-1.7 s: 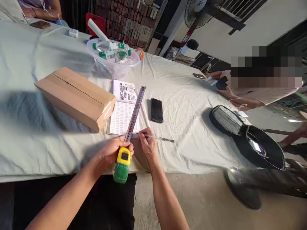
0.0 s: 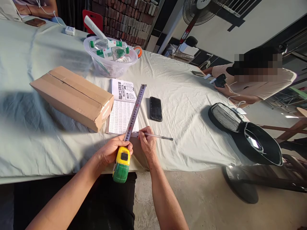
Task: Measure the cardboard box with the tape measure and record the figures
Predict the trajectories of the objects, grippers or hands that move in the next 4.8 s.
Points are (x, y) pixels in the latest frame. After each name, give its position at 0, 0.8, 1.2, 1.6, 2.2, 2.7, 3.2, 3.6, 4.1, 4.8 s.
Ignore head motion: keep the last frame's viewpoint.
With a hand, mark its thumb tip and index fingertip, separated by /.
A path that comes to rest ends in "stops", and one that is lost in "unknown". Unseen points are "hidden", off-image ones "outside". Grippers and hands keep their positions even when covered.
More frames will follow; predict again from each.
yellow and green tape measure: (122, 164) (116, 176) (53, 225) (38, 221) (42, 213) (44, 214) (46, 211) (48, 216) (56, 219) outside
clear pen: (156, 136) (165, 142) (167, 146) (146, 86) (121, 122) (105, 129) (116, 127) (116, 128) (115, 126) (121, 124)
brown cardboard box: (73, 97) (73, 97) (73, 97) (73, 97) (73, 97) (76, 105) (83, 105) (82, 107) (81, 105) (85, 104)
left hand: (130, 143)/(131, 141) (127, 151)/(131, 149) (76, 190)/(82, 189) (56, 184)/(64, 182) (54, 176)/(63, 173) (58, 179)/(68, 175) (61, 182)/(70, 179) (65, 183)/(72, 181) (71, 179)/(76, 177) (55, 176)/(60, 179)
right hand: (141, 131)/(141, 135) (157, 127)/(154, 128) (167, 120)/(164, 123) (132, 69)/(134, 75) (109, 127)/(116, 109) (94, 129)/(108, 118) (107, 128)/(117, 116) (107, 128)/(116, 116) (106, 130)/(114, 115) (110, 124)/(117, 112)

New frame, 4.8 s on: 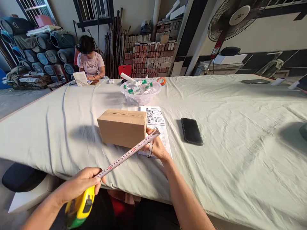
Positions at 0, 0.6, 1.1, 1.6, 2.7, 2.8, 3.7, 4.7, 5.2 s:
yellow and green tape measure: (81, 208) (72, 139) (76, 159) (119, 196) (122, 196) (124, 197) (116, 198) (149, 185) (151, 185)
clear pen: (151, 145) (152, 149) (153, 147) hidden (163, 139) (163, 139) (140, 144) (190, 174) (193, 170)
brown cardboard box: (123, 128) (123, 135) (127, 129) hidden (132, 119) (133, 118) (122, 121) (119, 120) (119, 120)
left hand: (104, 178)/(106, 184) (84, 133)/(90, 139) (94, 150)/(97, 152) (127, 173)/(128, 172) (129, 167)/(127, 168) (130, 167)/(129, 168) (121, 170)/(121, 171) (161, 164)/(163, 162) (160, 164)/(161, 162)

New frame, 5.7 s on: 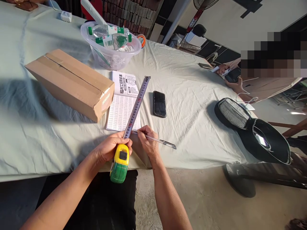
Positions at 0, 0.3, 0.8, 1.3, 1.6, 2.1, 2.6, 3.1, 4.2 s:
yellow and green tape measure: (120, 164) (120, 164) (120, 164) (120, 164) (120, 164) (120, 164) (120, 164) (120, 164) (101, 179)
clear pen: (156, 140) (158, 140) (157, 141) (158, 141) (158, 140) (159, 141) (159, 141) (165, 143) (175, 143)
left hand: (129, 141)/(132, 136) (130, 141)/(132, 137) (130, 141)/(132, 137) (130, 141)/(133, 136) (130, 141)/(133, 136) (130, 141)/(133, 137) (131, 142)/(131, 139) (131, 142)/(130, 139) (116, 152)/(119, 153)
right hand: (140, 132)/(139, 134) (141, 132)/(140, 134) (141, 132)/(140, 135) (142, 132)/(141, 135) (142, 133)/(141, 135) (142, 133)/(142, 136) (143, 132)/(143, 135) (146, 131)/(145, 134) (171, 126)/(165, 127)

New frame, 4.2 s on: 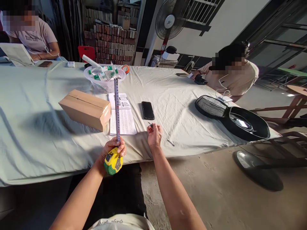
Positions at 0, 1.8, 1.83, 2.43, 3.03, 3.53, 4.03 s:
yellow and green tape measure: (113, 161) (51, 141) (52, 141) (58, 140) (53, 140) (53, 137) (53, 138)
clear pen: (162, 135) (151, 134) (151, 134) (149, 132) (153, 134) (154, 136) (152, 138)
left hand: (120, 143)/(122, 144) (54, 118)/(54, 120) (55, 118)/(55, 121) (60, 118)/(60, 119) (62, 120)/(59, 121) (62, 115)/(58, 121) (58, 117)/(57, 119)
right hand: (156, 123)/(154, 125) (142, 123)/(142, 125) (142, 123)/(142, 125) (141, 121)/(142, 123) (145, 123)/(144, 124) (146, 125)/(145, 125) (144, 127)/(143, 128)

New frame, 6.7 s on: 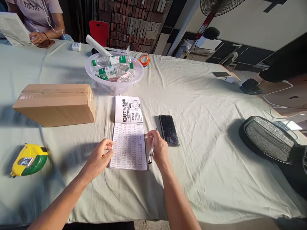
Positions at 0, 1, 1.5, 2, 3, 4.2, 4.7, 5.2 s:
clear pen: (153, 148) (156, 152) (156, 151) (156, 151) (161, 158) hidden hidden (150, 116)
left hand: (112, 150)/(114, 147) (116, 133)/(122, 133) (118, 135)/(122, 134) (121, 175)/(126, 152) (115, 134)/(116, 136) (120, 144)/(123, 145) (122, 144)/(124, 143) (123, 142)/(126, 127)
right hand: (150, 138)/(148, 136) (148, 138)/(149, 138) (147, 137)/(148, 138) (148, 138)/(149, 137) (144, 146)/(146, 143) unknown

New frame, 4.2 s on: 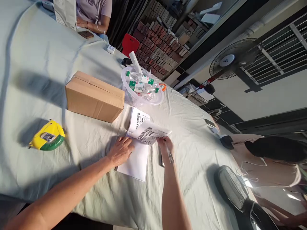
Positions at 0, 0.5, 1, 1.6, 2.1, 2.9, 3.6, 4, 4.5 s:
clear pen: hidden hidden (158, 135) (153, 133) (148, 133) (150, 135) (150, 143) (150, 143) (147, 146)
left hand: (130, 150)/(132, 151) (131, 150)/(132, 150) (131, 149)/(137, 136) (133, 151)/(139, 136) (132, 152)/(137, 136) (136, 152)/(137, 138) (143, 134)/(143, 129) (141, 121)/(141, 116) (142, 109)/(142, 104)

